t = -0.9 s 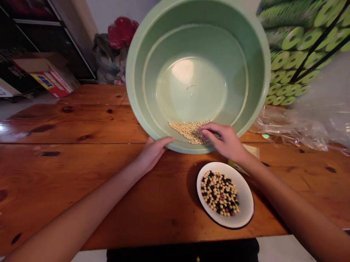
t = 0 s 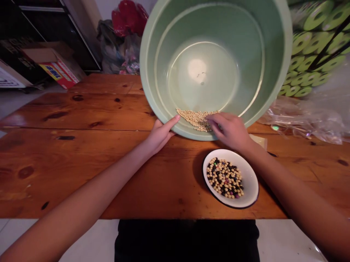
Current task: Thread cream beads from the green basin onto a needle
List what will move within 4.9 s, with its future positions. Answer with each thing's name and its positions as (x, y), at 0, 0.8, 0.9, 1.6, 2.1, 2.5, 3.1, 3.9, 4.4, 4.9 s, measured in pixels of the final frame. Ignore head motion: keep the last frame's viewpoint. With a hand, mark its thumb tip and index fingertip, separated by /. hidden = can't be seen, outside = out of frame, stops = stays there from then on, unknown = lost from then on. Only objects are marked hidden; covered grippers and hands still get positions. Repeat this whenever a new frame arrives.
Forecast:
green plastic basin: (213, 58) (218, 57) (216, 55) (298, 33) (305, 41) (301, 35) (221, 61) (221, 55) (214, 55) (214, 61)
thin metal needle: (203, 120) hidden hidden hidden hidden hidden hidden (227, 101) (210, 125) (210, 125)
left hand: (181, 116)/(180, 112) (181, 119)/(177, 111) (179, 118)/(175, 110) (171, 109)/(173, 111) (200, 117)/(198, 116) (233, 158)/(233, 152) (181, 107)/(175, 102) (181, 127)/(176, 119) (181, 127)/(177, 118) (180, 126)/(176, 115)
right hand: (211, 123)/(204, 122) (268, 87)/(264, 83) (257, 93)/(252, 92) (326, 83)/(320, 75) (329, 91)/(329, 82) (331, 86)/(325, 80) (271, 90)/(264, 87) (241, 108)/(232, 102) (217, 125)/(215, 127) (213, 132)/(212, 132)

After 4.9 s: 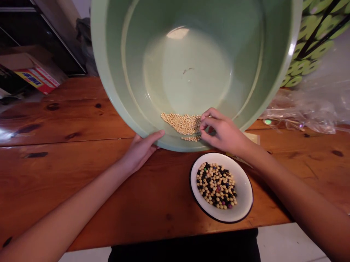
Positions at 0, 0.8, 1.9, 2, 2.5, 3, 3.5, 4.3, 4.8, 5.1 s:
green plastic basin: (194, 55) (192, 62) (191, 51) (191, 50) (190, 50) (189, 51) (188, 51) (188, 51) (188, 53) (187, 55)
thin metal needle: (199, 126) (197, 128) (215, 105) (217, 116) (201, 113) hidden hidden (198, 127) (201, 126) (207, 120)
right hand: (202, 133)/(201, 133) (201, 133)/(199, 135) (214, 116)/(212, 113) (214, 118)/(215, 119) (205, 124)/(201, 116) (216, 128)/(218, 124) (215, 163)/(225, 178) (213, 127)/(201, 129) (219, 131)/(206, 129) (222, 131)/(208, 121)

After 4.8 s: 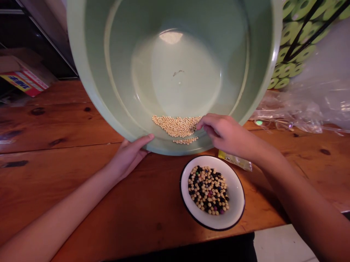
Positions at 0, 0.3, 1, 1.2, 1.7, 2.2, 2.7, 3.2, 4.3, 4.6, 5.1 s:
thin metal needle: (193, 129) (198, 123) (198, 123) (198, 124) (195, 121) (195, 121) (196, 120) (196, 120) (195, 133) (193, 132) (197, 131)
right hand: (211, 133)/(198, 132) (213, 134)/(199, 123) (213, 133)/(200, 123) (214, 133)/(200, 123) (208, 133)/(196, 121) (210, 133)/(197, 121) (210, 134)/(198, 120) (210, 133)/(198, 120) (209, 135)/(205, 139) (203, 134)/(198, 137) (200, 136)/(196, 131)

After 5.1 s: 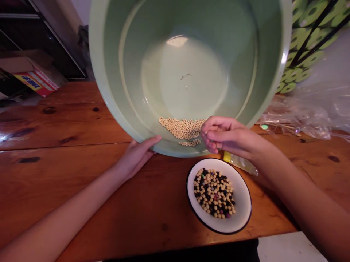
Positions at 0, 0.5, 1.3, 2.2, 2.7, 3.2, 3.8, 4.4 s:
green plastic basin: (189, 60) (190, 61) (187, 63) (185, 68) (185, 69) (185, 69) (187, 61) (187, 59)
thin metal needle: (205, 134) (204, 134) (202, 135) (200, 138) (200, 138) (198, 139) (198, 128) hidden
right hand: (207, 139)/(204, 134) (220, 175)/(214, 183) (209, 140)/(205, 142) (208, 142)/(208, 144) (207, 143)/(208, 145) (205, 141)/(205, 144) (200, 129)/(202, 130) (216, 137)/(218, 142)

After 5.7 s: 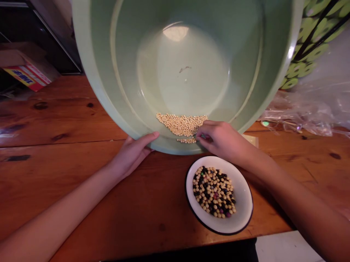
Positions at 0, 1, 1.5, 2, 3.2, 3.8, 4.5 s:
thin metal needle: (195, 137) (197, 134) (197, 133) (197, 133) (201, 129) (199, 127) (208, 115)
right hand: (201, 138)/(199, 142) (203, 135)/(203, 139) (203, 135)/(205, 140) (204, 134)/(204, 139) (207, 131)/(208, 135) (210, 132)/(202, 129) (206, 125)/(201, 118)

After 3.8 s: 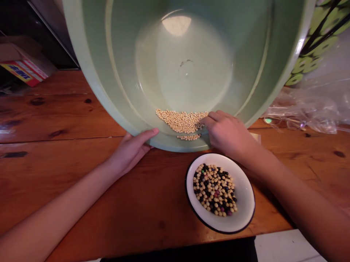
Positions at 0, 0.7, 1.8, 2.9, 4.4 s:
green plastic basin: (188, 48) (187, 39) (175, 40) (186, 41) (190, 39)
thin metal needle: (200, 124) (210, 110) hidden (197, 134) (193, 133)
right hand: (211, 129)/(203, 126) (208, 121)/(202, 114) (224, 185)/(232, 200) (207, 140)/(205, 144) (202, 137)/(200, 142)

